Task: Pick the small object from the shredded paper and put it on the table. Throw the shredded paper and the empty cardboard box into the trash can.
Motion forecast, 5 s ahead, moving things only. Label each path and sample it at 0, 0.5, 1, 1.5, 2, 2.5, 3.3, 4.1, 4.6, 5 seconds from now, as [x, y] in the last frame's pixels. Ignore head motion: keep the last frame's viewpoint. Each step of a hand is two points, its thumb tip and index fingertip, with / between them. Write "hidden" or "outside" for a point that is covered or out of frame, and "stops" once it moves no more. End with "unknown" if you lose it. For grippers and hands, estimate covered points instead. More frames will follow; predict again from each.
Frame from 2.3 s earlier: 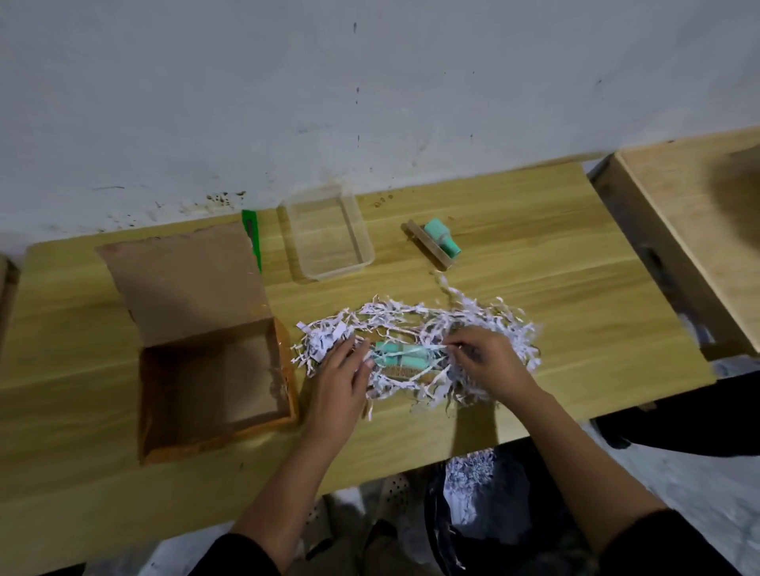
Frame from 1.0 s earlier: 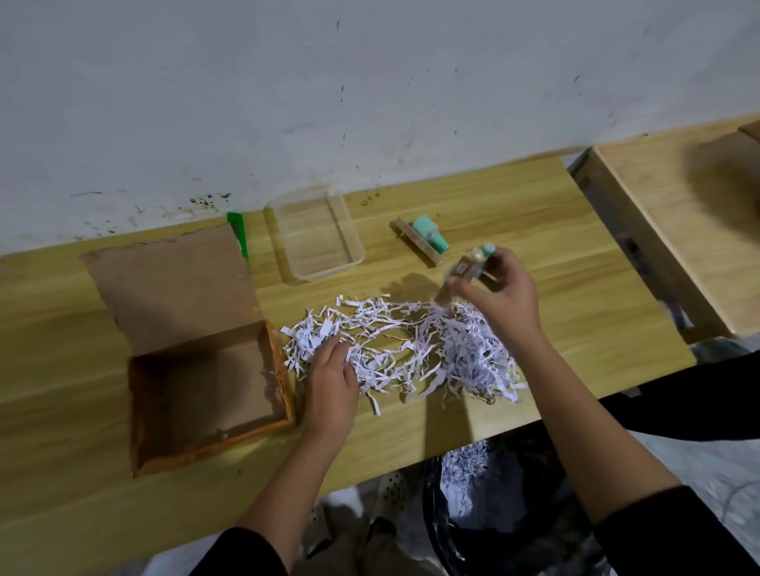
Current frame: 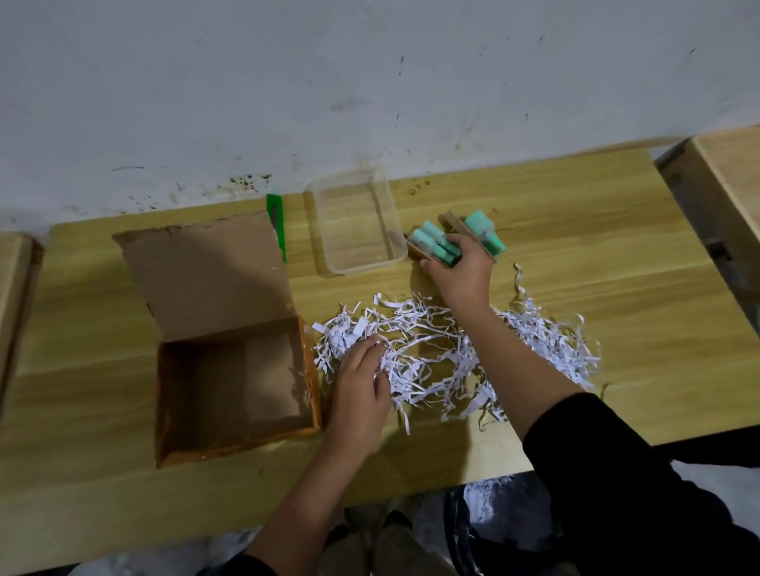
white shredded paper pile: [445, 356] [456, 362] [456, 347] [445, 350] [626, 438] [591, 539] [493, 493] stops
small white paper scraps: hidden hidden hidden hidden hidden [562, 376] [562, 376] [453, 333] [527, 436] [655, 537]
left hand: [380, 368]/[385, 341] [396, 346]/[383, 312] [431, 382]/[410, 338] [412, 374]/[424, 347] [657, 481]/[646, 444] outside/[664, 559] [555, 398]/[547, 375] [416, 380]/[398, 340] [415, 380]/[400, 343] [485, 419]/[477, 377]
right hand: [421, 262]/[447, 237] [476, 313]/[498, 277] [478, 380]/[496, 330] [487, 390]/[488, 360] [736, 553]/[750, 516] outside [637, 440]/[650, 408] [446, 354]/[448, 326] [531, 453]/[524, 431] [691, 568]/[705, 552]

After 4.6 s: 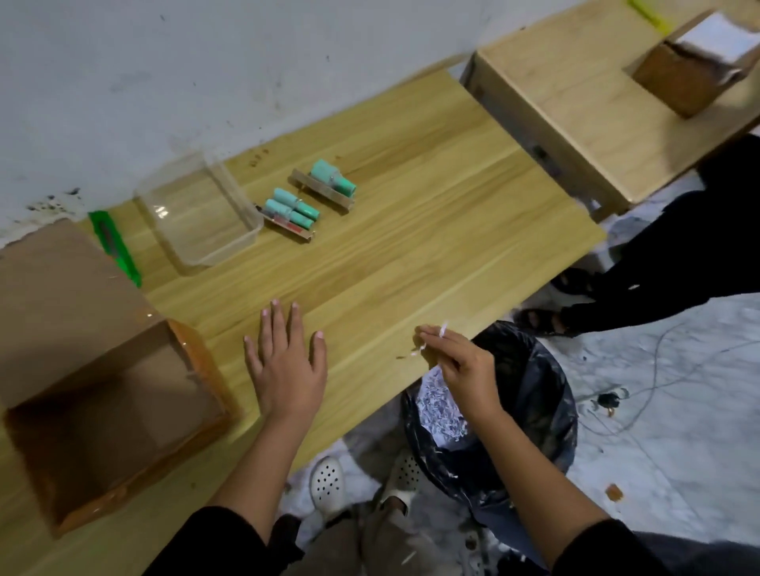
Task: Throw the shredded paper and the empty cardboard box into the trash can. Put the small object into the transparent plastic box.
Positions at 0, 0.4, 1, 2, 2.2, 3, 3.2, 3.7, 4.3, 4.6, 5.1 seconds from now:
cardboard pack with two teal tubes: [289, 214] [289, 214] [289, 214] [289, 214] [289, 214] [289, 214] [289, 214] [289, 214] [289, 214] [281, 197] [281, 185]
cardboard pack with thick teal tube: [327, 185] [327, 185] [327, 185] [327, 185] [327, 185] [327, 185] [327, 185] [327, 185] [327, 185] [298, 173] [297, 166]
open empty cardboard box: [95, 386] [95, 386] [95, 386] [304, 272] [452, 274] [450, 407] [450, 407] [450, 407] hidden hidden hidden
small white paper scraps: [432, 340] [546, 370] hidden hidden hidden hidden hidden hidden hidden hidden hidden
left hand: [316, 333]/[292, 308] [389, 338]/[372, 308] [332, 301]/[309, 275] [198, 317]/[180, 276] [400, 286]/[393, 246] [530, 385]/[518, 355] [552, 373]/[543, 342] [298, 177]/[278, 162] [162, 218]/[132, 211] [171, 220]/[146, 205] [170, 219]/[146, 203]
right hand: [435, 349]/[423, 334] [569, 376]/[575, 360] [454, 309]/[463, 281] [355, 303]/[361, 265] [533, 328]/[544, 299] [598, 457]/[616, 445] [600, 429]/[621, 411] [436, 249]/[452, 223] [266, 224]/[314, 150] [273, 202]/[305, 145] [269, 187]/[300, 138]

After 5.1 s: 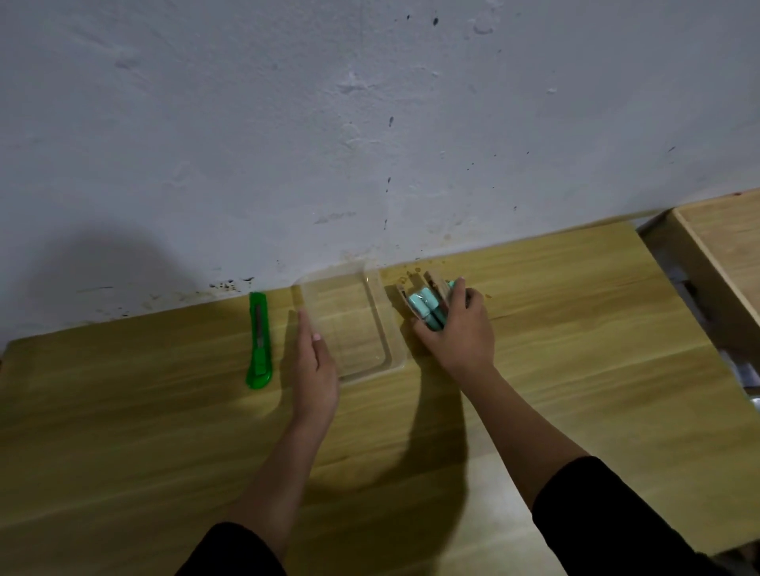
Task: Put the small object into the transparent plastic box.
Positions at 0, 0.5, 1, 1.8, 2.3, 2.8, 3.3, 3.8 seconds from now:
cardboard pack with two teal tubes: [424, 308] [425, 306] [421, 299] [418, 298] [347, 310] [329, 320] [329, 316] [326, 302]
cardboard pack with thick teal tube: [444, 291] [447, 292] [443, 289] [434, 287] [369, 295] [346, 306] [352, 306] [349, 300]
right hand: [416, 318]/[463, 276] [419, 320]/[463, 281] [422, 310]/[459, 276] [414, 308]/[450, 275] [350, 324]/[384, 275] [326, 340]/[357, 290] [334, 340]/[356, 296] [330, 330]/[346, 295]

